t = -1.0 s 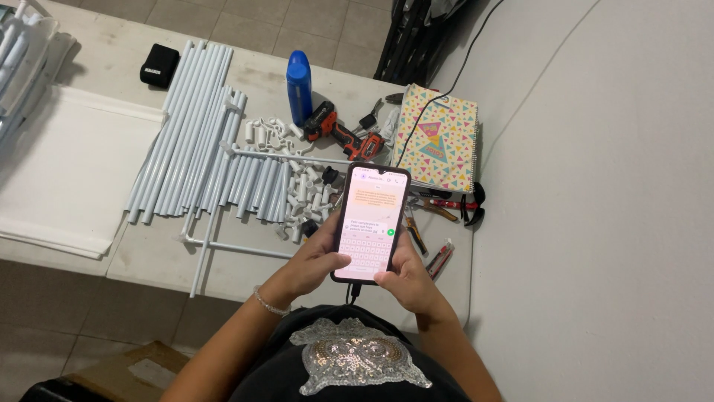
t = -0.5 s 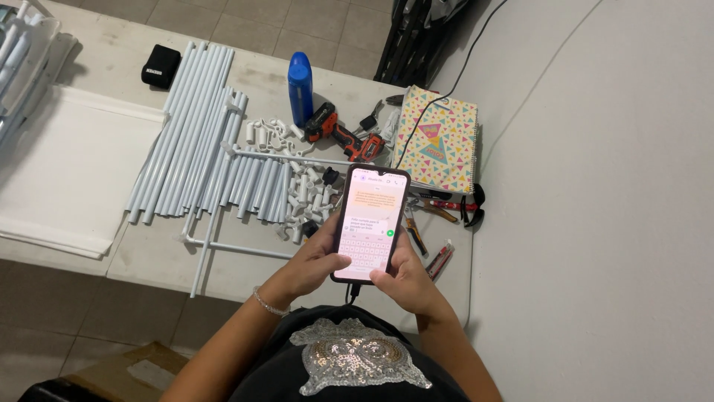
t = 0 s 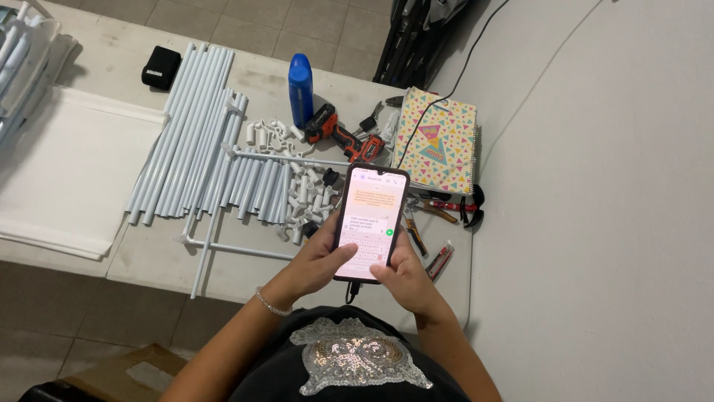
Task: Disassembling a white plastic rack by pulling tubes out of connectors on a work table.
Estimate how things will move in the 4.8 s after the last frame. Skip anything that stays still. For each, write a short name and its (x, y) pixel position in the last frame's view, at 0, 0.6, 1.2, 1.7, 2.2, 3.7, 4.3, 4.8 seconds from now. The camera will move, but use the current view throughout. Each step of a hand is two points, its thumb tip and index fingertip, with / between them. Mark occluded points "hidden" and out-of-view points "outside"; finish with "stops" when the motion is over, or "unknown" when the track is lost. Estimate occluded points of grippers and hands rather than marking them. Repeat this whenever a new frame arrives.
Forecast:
left hand: (351, 248)/(359, 205) (351, 253)/(357, 204) (348, 263)/(355, 207) (359, 264)/(358, 205) (346, 260)/(347, 204) stops
right hand: (372, 269)/(379, 220) (371, 264)/(380, 218) (371, 265)/(375, 221) (368, 259)/(376, 219) (375, 270)/(374, 221) (380, 270)/(381, 219) (379, 272)/(380, 219) (378, 255)/(376, 215)

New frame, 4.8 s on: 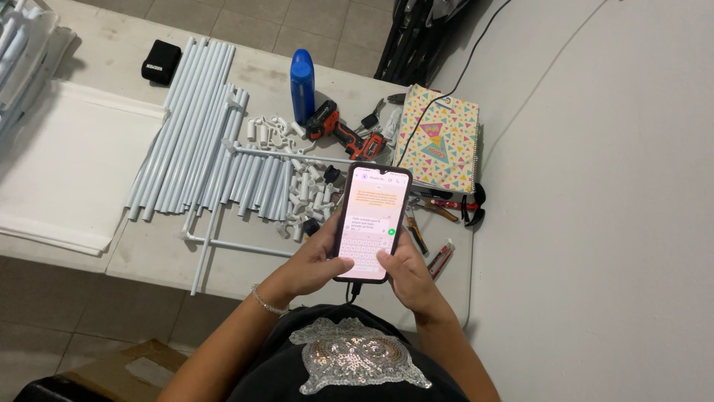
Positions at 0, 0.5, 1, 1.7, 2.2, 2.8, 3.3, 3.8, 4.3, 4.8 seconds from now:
left hand: (349, 261)/(355, 203) (345, 257)/(354, 204) (342, 256)/(354, 209) (342, 260)/(356, 211) (347, 255)/(361, 208) (355, 258)/(365, 208) (360, 256)/(370, 203) (363, 257)/(373, 200) (357, 257)/(366, 207) (355, 258)/(366, 208)
right hand: (380, 254)/(379, 214) (376, 258)/(377, 218) (365, 275)/(377, 220) (361, 260)/(372, 221) (366, 249)/(373, 219) (396, 232)/(384, 209) (399, 231)/(389, 211) (384, 222)/(385, 211) (398, 227)/(381, 210) (385, 227)/(383, 216)

